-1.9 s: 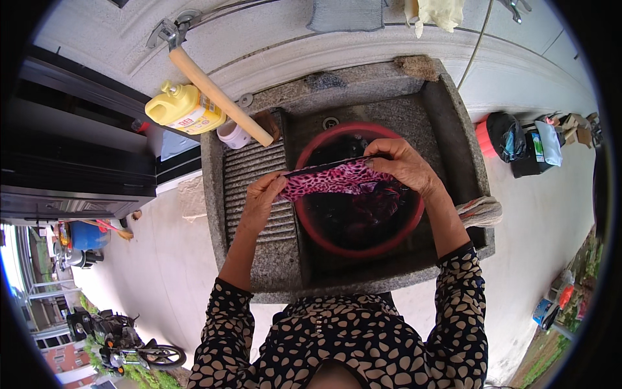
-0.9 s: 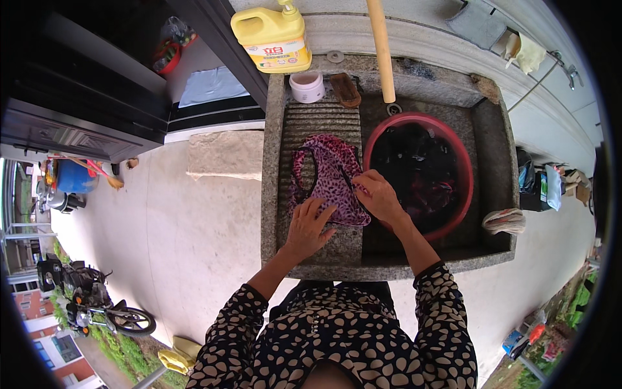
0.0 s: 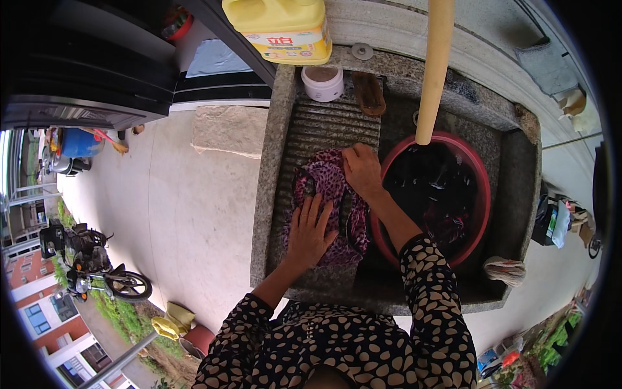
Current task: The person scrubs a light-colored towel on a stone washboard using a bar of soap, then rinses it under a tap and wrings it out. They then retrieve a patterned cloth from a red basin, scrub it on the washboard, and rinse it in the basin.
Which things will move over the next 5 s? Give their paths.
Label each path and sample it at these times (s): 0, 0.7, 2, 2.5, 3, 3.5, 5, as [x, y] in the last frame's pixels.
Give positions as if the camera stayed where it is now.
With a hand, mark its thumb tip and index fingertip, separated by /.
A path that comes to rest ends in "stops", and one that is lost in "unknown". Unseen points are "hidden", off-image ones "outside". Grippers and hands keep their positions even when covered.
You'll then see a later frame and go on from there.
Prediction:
brown wooden scrub brush: [369, 94] [369, 94] [369, 94] [369, 94] [369, 94] [369, 94] [330, 171]
left hand: [337, 230]/[329, 203] [330, 249]/[325, 218] [332, 250]/[325, 219] [330, 249]/[316, 215] [326, 247]/[316, 211] [327, 252]/[317, 211] [336, 287]/[341, 254]
right hand: [346, 160]/[347, 154] [350, 149]/[351, 146] [333, 118]/[333, 112] [324, 131]/[324, 127] [334, 241]/[326, 225] [358, 162]/[363, 146] [329, 172]/[331, 156]

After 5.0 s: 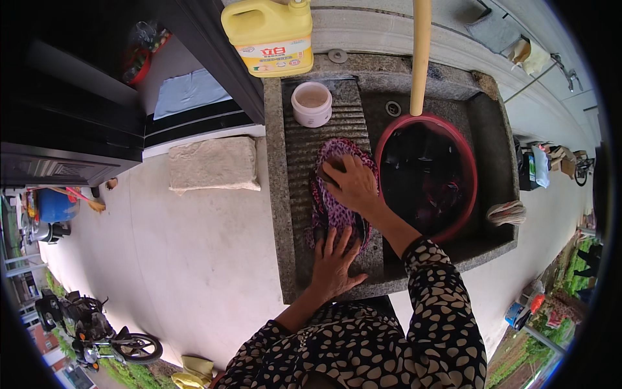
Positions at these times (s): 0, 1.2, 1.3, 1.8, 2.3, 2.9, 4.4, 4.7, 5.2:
pink leopard-print cloth: [336, 204] [345, 195] [339, 207] [339, 182] [344, 184] [348, 203] [352, 192] [345, 207] [341, 212]
brown wooden scrub brush: [337, 167] [348, 131] [337, 171] [336, 212] [334, 224] [335, 146] [333, 229] [349, 155] [350, 188]
left hand: [367, 279]/[364, 245] [367, 274]/[360, 236] [363, 275]/[351, 240] [360, 277]/[353, 247] [361, 278]/[355, 251] [365, 280]/[362, 254] [345, 268]/[346, 263] [335, 258]/[334, 254] [342, 256]/[333, 265]
right hand: [333, 171]/[333, 155] [334, 151]/[335, 133] [332, 184]/[330, 164] [332, 212]/[327, 196] [333, 215]/[327, 199] [326, 165]/[325, 148] [333, 225]/[324, 210] [340, 171]/[341, 151] [344, 198]/[343, 180]

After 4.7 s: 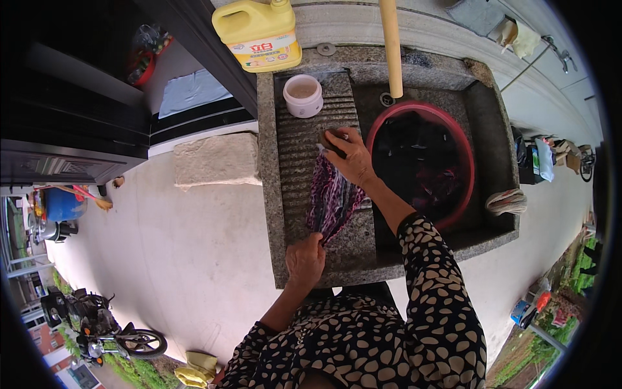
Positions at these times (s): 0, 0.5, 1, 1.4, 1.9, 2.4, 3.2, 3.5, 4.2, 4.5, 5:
pink leopard-print cloth: [334, 194] [331, 199] [342, 177] [340, 195] [329, 199] [324, 200] [321, 199] [338, 182] [328, 177] [321, 182] [320, 182]
brown wooden scrub brush: [335, 143] [337, 174] [332, 204] [349, 136] [354, 144] [328, 136] [344, 158] [341, 122] [333, 125] [329, 154] [325, 153]
left hand: [326, 244]/[325, 240] [333, 243]/[324, 252] [329, 243]/[322, 252] [330, 256]/[318, 253] [298, 197]/[284, 192] [302, 209]/[300, 208] [293, 196]/[301, 190] [312, 208]/[320, 193] [337, 236]/[329, 214] stops
right hand: [327, 159]/[328, 140] [332, 185]/[330, 167] [329, 208]/[324, 189] [340, 124]/[340, 115] [347, 133]/[343, 126] [317, 157]/[317, 139] [338, 169]/[346, 142] [337, 140]/[337, 111] [329, 135]/[330, 116] [321, 173]/[319, 153] [393, 168]/[384, 171]

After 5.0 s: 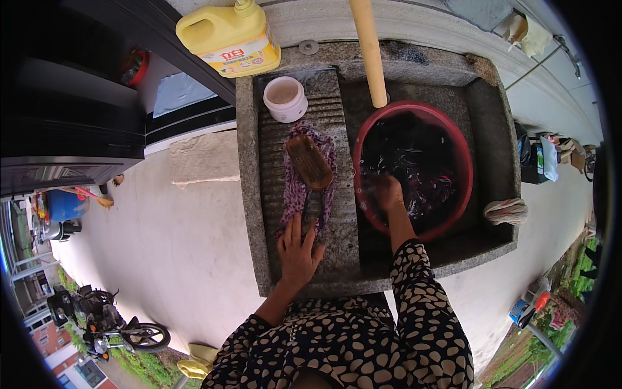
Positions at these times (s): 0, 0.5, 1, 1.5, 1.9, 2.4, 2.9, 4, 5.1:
pink leopard-print cloth: [304, 190] [306, 192] [305, 194] [307, 178] [308, 203] [313, 175] [315, 200] [305, 187] [311, 196]
brown wooden scrub brush: [309, 161] [309, 161] [307, 161] [304, 208] [309, 173] [312, 196] [345, 154] [302, 215] [326, 149]
left hand: [323, 244]/[314, 224] [318, 226]/[306, 207] [304, 231]/[303, 221] [330, 264]/[316, 237] [335, 266]/[321, 236] [330, 260]/[317, 235] [315, 255]/[307, 236] [330, 257]/[333, 234] [333, 254]/[325, 234]
right hand: [384, 171]/[375, 174] [369, 171]/[355, 175] [323, 188]/[321, 183] [300, 217]/[288, 193] [305, 185]/[298, 167] [306, 202]/[297, 185] [331, 147]/[330, 132] [304, 200]/[291, 186] [319, 165]/[315, 143]

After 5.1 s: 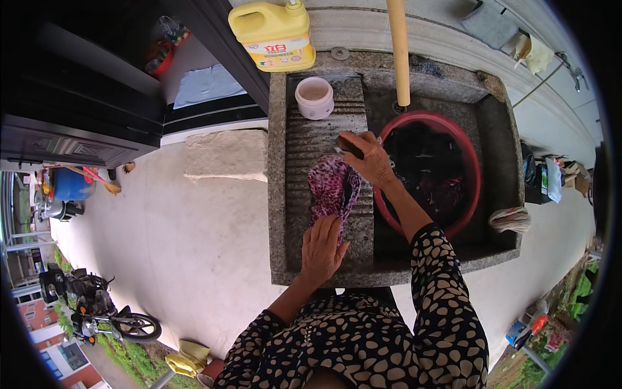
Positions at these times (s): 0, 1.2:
pink leopard-print cloth: [333, 189] [350, 193]
left hand: [348, 248]/[343, 226] [359, 255]/[354, 224]
right hand: [344, 160]/[342, 139] [335, 158]/[328, 141]

